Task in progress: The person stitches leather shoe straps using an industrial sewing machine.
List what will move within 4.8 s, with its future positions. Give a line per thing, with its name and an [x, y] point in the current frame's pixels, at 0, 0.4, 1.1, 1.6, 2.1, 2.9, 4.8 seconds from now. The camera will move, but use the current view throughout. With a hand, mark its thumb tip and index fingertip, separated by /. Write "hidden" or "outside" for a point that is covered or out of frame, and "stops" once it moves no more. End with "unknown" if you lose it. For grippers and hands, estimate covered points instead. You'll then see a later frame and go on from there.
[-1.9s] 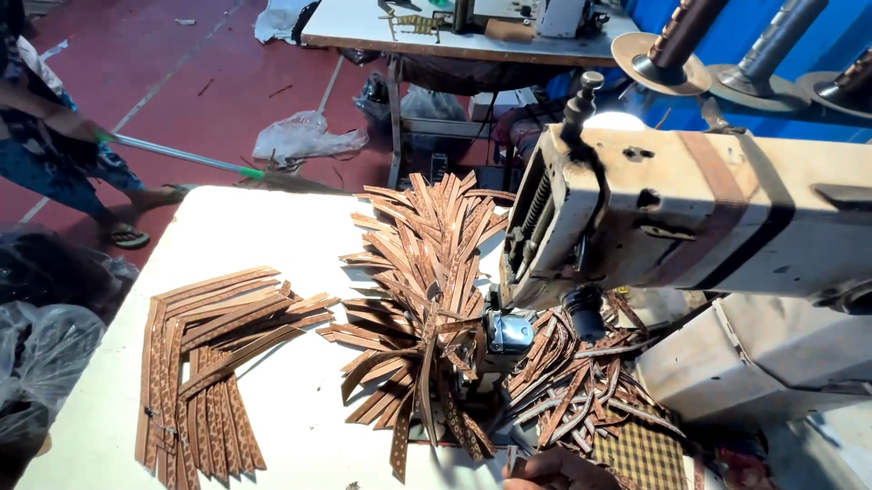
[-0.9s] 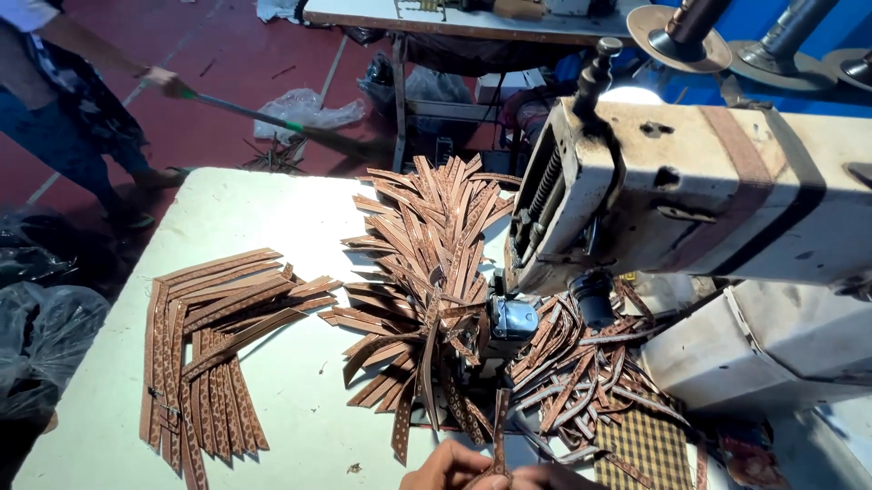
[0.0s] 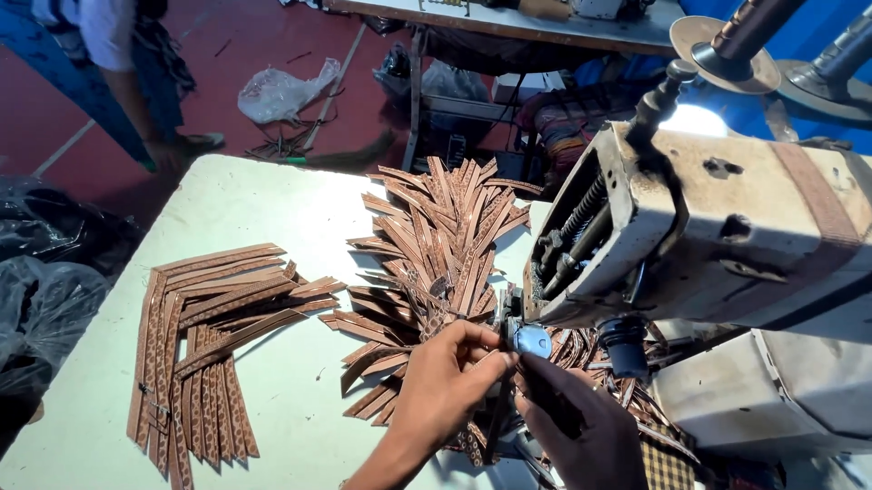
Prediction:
brown patterned V-shaped leather strap: [501, 374] [502, 379] [512, 376] [515, 373] [472, 343] [490, 325] [451, 354]
heap of stitched brown leather straps: [436, 252] [436, 252] [436, 252] [436, 252] [436, 252] [436, 252] [422, 276]
left hand: [506, 360]/[496, 347] [503, 361]/[493, 348] [511, 367]/[496, 347] [503, 358]/[496, 321] [530, 416]/[523, 400] [483, 359]/[482, 362] [425, 369]/[411, 343]
right hand: [523, 402]/[533, 356] [521, 406]/[535, 356] [527, 406]/[528, 378] [545, 391]/[535, 351] [555, 413]/[551, 378] [550, 396]/[535, 359] [626, 448]/[633, 440]

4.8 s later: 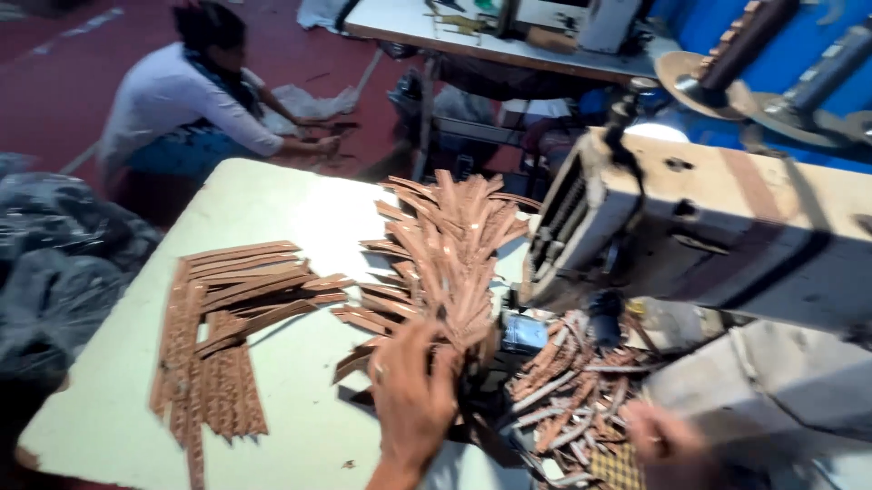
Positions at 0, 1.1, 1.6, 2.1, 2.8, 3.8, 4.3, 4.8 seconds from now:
brown patterned V-shaped leather strap: [466, 338] [462, 298] [462, 289] stops
brown patterned V-shaped leather strap: [214, 344] [214, 344] [240, 338] [255, 373] [549, 470] [518, 432] [525, 474] [542, 478]
thin gray-edged leather strip: hidden hidden hidden hidden outside [530, 471] [520, 454] [544, 443]
heap of stitched brown leather straps: [443, 259] [463, 234] stops
left hand: [444, 342]/[432, 320] [441, 330]/[417, 287] [255, 341]/[249, 333] [272, 378]/[253, 368] [499, 467]/[517, 447] [503, 428]/[509, 421] [513, 474]/[522, 454] outside/[539, 474]

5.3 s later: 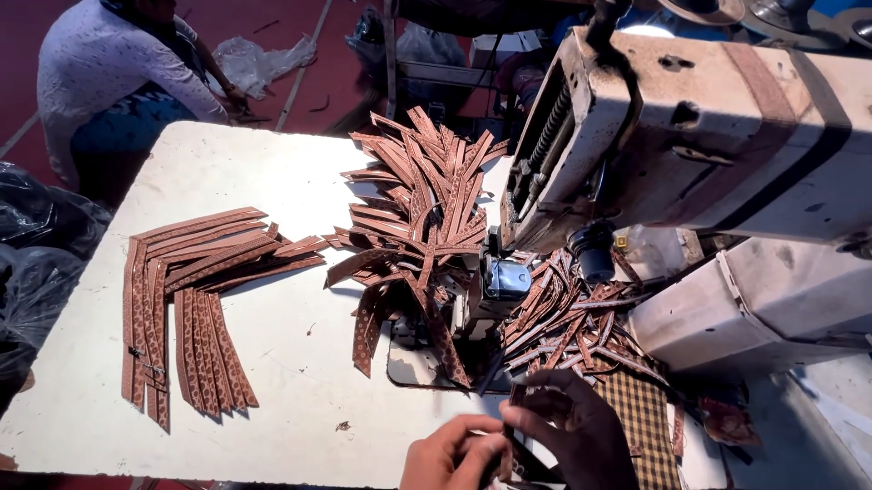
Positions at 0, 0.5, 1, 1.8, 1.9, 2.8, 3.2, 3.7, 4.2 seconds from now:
brown patterned V-shaped leather strap: [510, 438] [510, 437] [498, 372] [482, 306] [481, 303] [490, 330] [477, 289] [472, 277] [481, 295]
thin gray-edged leather strip: [518, 392] [512, 378] [497, 347] hidden hidden hidden hidden hidden hidden
left hand: [493, 441]/[495, 434] [509, 454]/[490, 445] [505, 381]/[483, 360] [482, 288]/[465, 276] [477, 287]/[468, 278] [484, 291]/[470, 281] [479, 291]/[472, 266] [466, 283]/[467, 274] [459, 238]/[461, 227]
right hand: [516, 417]/[527, 386] [510, 394]/[525, 365] [523, 404]/[517, 385] [501, 331]/[505, 278] [498, 328]/[503, 278] [491, 336]/[482, 317] [511, 311]/[503, 283] [521, 311]/[514, 276] [505, 357]/[507, 318]

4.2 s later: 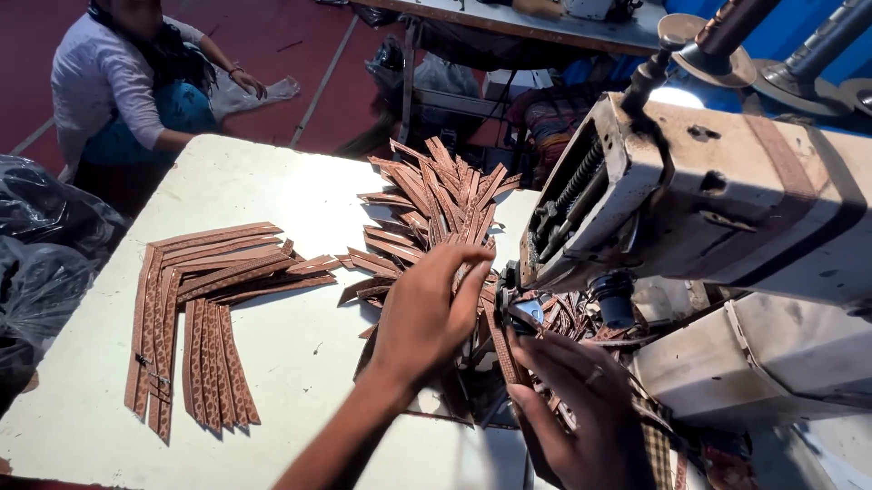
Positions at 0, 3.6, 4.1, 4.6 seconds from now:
brown patterned V-shaped leather strap: [496, 327] [450, 318] stops
brown patterned V-shaped leather strap: [153, 249] [153, 249] [154, 257] [205, 285]
left hand: [482, 272]/[484, 260] [241, 312]/[246, 306] [171, 277]/[139, 285] [209, 348]/[217, 319]

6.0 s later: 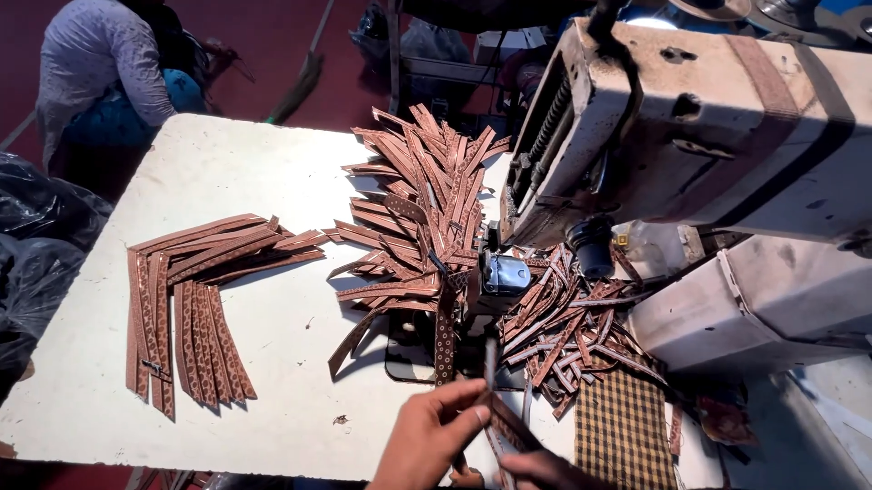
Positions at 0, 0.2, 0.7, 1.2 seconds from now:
brown patterned V-shaped leather strap: [493, 412] [510, 435] stops
thin gray-edged leather strip: [490, 388] [519, 405] [514, 406] [522, 411]
left hand: [485, 415]/[493, 394] [496, 446]/[507, 422] [505, 459]/[507, 423] [507, 463]/[511, 431]
right hand: outside/[508, 470] [522, 442]/[519, 426] [527, 424]/[521, 409] [531, 430]/[529, 418]

